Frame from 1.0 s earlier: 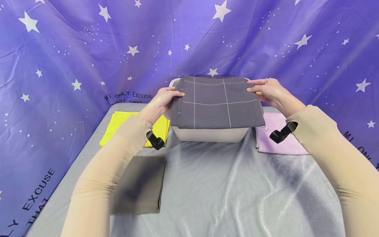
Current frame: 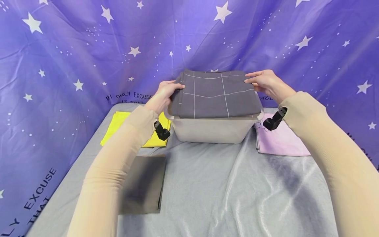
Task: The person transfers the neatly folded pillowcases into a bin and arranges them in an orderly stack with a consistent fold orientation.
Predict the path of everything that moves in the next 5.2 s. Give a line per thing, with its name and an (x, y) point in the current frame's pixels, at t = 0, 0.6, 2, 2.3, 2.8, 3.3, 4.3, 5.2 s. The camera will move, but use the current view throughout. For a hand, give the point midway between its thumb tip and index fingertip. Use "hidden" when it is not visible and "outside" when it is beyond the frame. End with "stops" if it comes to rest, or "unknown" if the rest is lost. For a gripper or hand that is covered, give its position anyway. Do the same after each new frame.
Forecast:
dark gray grid-patterned pillowcase: (215, 94) (217, 94) (210, 108) stops
left hand: (186, 84) (186, 83) (182, 87) (186, 88) (193, 90) (198, 94) (219, 110) (243, 134)
right hand: (248, 78) (248, 78) (250, 81) (252, 82) (258, 87) (265, 93) (282, 109) (297, 122)

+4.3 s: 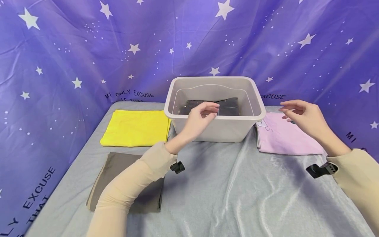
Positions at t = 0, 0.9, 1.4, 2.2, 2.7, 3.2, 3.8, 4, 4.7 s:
left hand: (221, 109) (244, 133) (256, 142) (265, 147) (267, 146) (267, 143) (264, 138) stops
right hand: (284, 108) (299, 121) (305, 126) (312, 132) stops

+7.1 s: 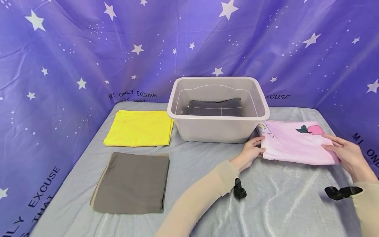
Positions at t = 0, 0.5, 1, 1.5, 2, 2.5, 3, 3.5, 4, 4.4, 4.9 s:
pink pillowcase with peach print: (297, 142) (300, 149) (301, 155) (298, 159) (290, 160) (277, 162) (263, 163) (250, 164) (243, 161) (236, 160) (234, 160)
left hand: (271, 145) (272, 150) (271, 156) (265, 159) (256, 158) (243, 158) (230, 161) (219, 165) (207, 163) (200, 163) (194, 164)

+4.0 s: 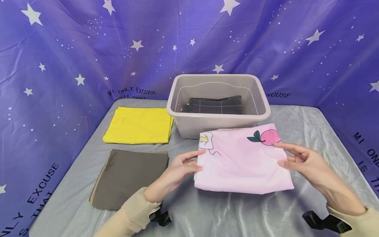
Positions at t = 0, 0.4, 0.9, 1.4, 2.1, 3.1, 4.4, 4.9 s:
pink pillowcase with peach print: (242, 160) (236, 159) (233, 159) (231, 146) (228, 122) (226, 102) (222, 89) (221, 87)
left hand: (206, 162) (199, 162) (193, 163) (189, 157) (190, 131) (192, 105) (192, 88) (192, 85)
right hand: (280, 154) (277, 154) (278, 156) (280, 149) (273, 126) (265, 101) (257, 85) (254, 83)

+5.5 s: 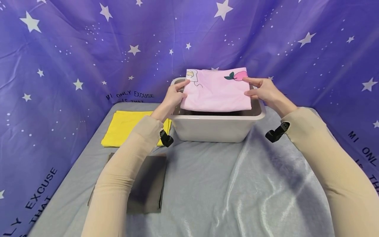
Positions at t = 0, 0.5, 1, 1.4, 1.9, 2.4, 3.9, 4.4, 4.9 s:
pink pillowcase with peach print: (216, 90) (216, 94) (215, 96) (215, 97) (214, 98) (213, 109) stops
left hand: (190, 88) (190, 91) (190, 93) (189, 94) (189, 95) (185, 94) (158, 118) (149, 128) (141, 137)
right hand: (247, 85) (246, 88) (245, 90) (244, 92) (244, 92) (243, 94) (213, 121) (202, 132) (191, 141)

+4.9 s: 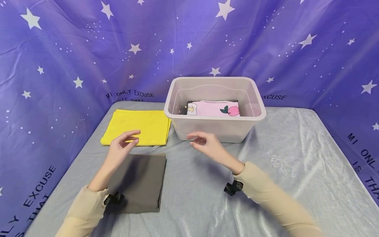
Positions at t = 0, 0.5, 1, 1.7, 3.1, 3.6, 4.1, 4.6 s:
left hand: (141, 136) (129, 144) (116, 151) (102, 160) (106, 166) stops
right hand: (191, 141) (182, 149) (177, 155) (171, 161) (167, 164) (163, 169) (161, 173) (161, 175)

